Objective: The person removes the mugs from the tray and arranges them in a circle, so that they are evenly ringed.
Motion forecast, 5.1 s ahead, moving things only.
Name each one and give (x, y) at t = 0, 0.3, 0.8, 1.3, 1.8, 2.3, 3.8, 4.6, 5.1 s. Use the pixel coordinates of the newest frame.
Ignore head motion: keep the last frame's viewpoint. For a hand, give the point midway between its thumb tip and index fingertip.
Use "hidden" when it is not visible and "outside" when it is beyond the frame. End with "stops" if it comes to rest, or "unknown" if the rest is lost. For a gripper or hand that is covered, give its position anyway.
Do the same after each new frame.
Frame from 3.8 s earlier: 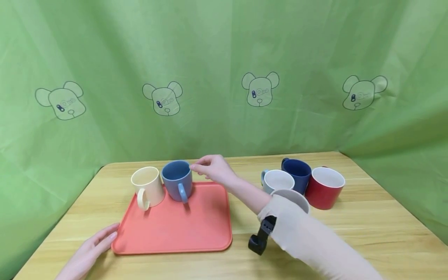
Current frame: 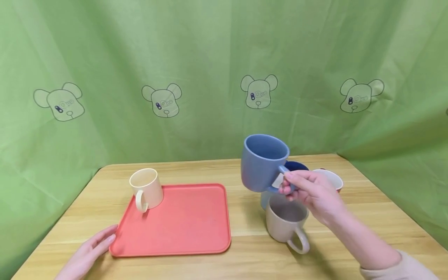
large slate-blue mug: (264, 163) (287, 164) (330, 173) (359, 195) (349, 211) stops
right hand: (295, 181) (322, 184) (367, 196) (395, 219) (380, 233) (374, 236) (369, 191) (261, 159) (200, 173)

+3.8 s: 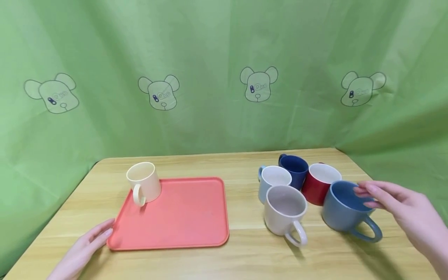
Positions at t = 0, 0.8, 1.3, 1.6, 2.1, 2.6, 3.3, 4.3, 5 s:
cream mug: (143, 182) (143, 182) (143, 182) (143, 182) (143, 182) (143, 182) (143, 182) (154, 179) (178, 175)
right hand: (369, 186) (261, 154) (198, 168) (180, 173) (163, 182) (148, 193) (145, 198) (168, 184) (198, 184)

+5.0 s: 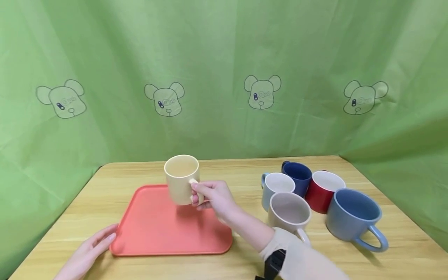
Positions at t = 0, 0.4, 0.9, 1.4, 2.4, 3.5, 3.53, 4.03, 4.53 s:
cream mug: (182, 180) (206, 173) (257, 164) (310, 169) (345, 209) (332, 228) (332, 228) (328, 232) (327, 232)
right hand: (201, 189) (228, 187) (286, 183) (346, 199) (379, 236) (362, 249) (362, 249) (359, 252) unknown

